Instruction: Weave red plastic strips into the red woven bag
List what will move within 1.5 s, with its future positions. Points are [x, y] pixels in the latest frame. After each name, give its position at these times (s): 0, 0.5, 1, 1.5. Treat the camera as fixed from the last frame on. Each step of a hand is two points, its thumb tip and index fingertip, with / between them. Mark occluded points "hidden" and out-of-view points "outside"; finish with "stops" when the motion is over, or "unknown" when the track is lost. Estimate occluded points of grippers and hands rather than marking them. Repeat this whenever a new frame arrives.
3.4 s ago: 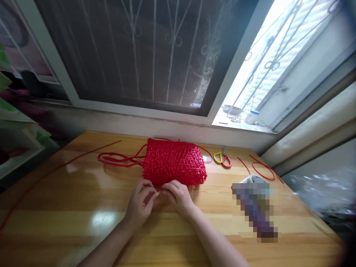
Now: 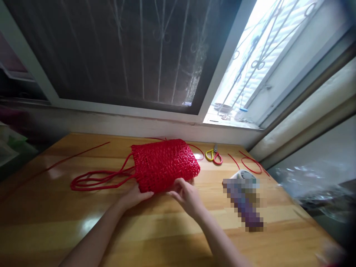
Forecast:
right hand: [171, 192]/[176, 187] [262, 238]/[262, 226] [261, 230]/[261, 218] [248, 210]/[248, 201]

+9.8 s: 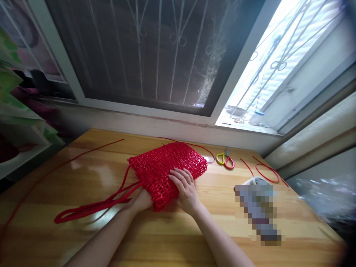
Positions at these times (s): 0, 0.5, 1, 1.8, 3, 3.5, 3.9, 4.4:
red woven bag: [167, 172] [166, 172] [167, 176] [168, 168] [167, 167] [167, 165] [167, 166] [171, 161]
right hand: [179, 189]/[169, 176] [177, 199]/[178, 187] [183, 200]/[188, 210] [184, 186]/[181, 196] [182, 187]/[183, 190] [187, 180]/[190, 181] [183, 181]/[187, 178] [210, 169]/[209, 170]

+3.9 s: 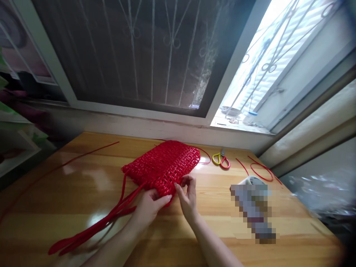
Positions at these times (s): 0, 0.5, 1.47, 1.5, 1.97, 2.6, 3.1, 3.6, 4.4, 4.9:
red woven bag: [162, 168] [167, 163] [167, 183] [167, 183] [167, 183] [166, 182] [166, 183] [166, 178] [157, 174] [160, 173]
red plastic strip: [202, 150] [202, 150] [193, 147] [193, 147] [182, 153] [164, 147] [182, 214] [185, 205] [203, 174] [199, 177]
left hand: [173, 195]/[174, 191] [163, 191]/[163, 185] [145, 199]/[144, 191] [144, 198]/[143, 191] [146, 197]/[144, 190] [137, 194]/[141, 189] [135, 196]/[140, 188] [150, 203]/[149, 194] [119, 168]/[123, 168] [138, 181]/[127, 168]
right hand: [178, 183]/[183, 180] [206, 170]/[205, 171] [199, 169]/[198, 163] [198, 169]/[196, 163] [212, 154]/[209, 158] [176, 205]/[173, 208] [160, 215]/[157, 217] [156, 211]/[164, 223] [189, 184]/[186, 189] [185, 191]/[181, 195]

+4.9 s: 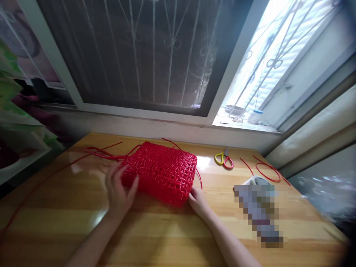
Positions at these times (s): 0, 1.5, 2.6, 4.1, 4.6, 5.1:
red woven bag: [160, 172] [154, 168] [157, 161] [156, 166] stops
red plastic strip: [199, 176] [199, 172] [182, 210] [170, 210] [171, 207] [173, 207]
left hand: [139, 179]/[128, 166] [166, 197]/[167, 178] [173, 187]/[168, 160] [167, 192]/[158, 170] [168, 191]/[175, 183] [168, 191]/[175, 182]
right hand: [186, 190]/[182, 194] [183, 189]/[181, 193] [177, 194]/[175, 199] [171, 204]/[169, 206] [174, 196]/[171, 198] [178, 196]/[173, 196]

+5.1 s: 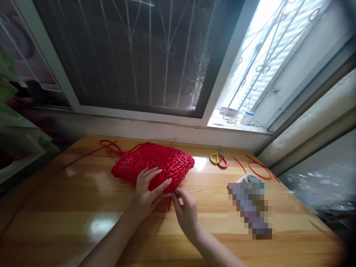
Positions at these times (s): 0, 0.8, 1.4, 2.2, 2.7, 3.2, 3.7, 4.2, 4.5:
red plastic strip: [169, 205] [169, 203] [166, 207] [169, 202] [183, 201] [181, 226] [177, 218] [180, 215] [178, 218]
left hand: [164, 189]/[171, 181] [160, 192]/[171, 189] [159, 192]/[165, 187] [164, 199]/[166, 187] [168, 202]/[169, 186] [168, 204]/[173, 195] [166, 201]/[171, 193] [166, 201]/[171, 193] [167, 201]/[169, 187]
right hand: [174, 194]/[170, 195] [172, 193]/[168, 195] [168, 203]/[169, 207] [175, 195]/[172, 194] [192, 183]/[192, 189] [171, 207]/[179, 215] [173, 199]/[175, 207] [175, 194]/[176, 199] [172, 198]/[175, 205]

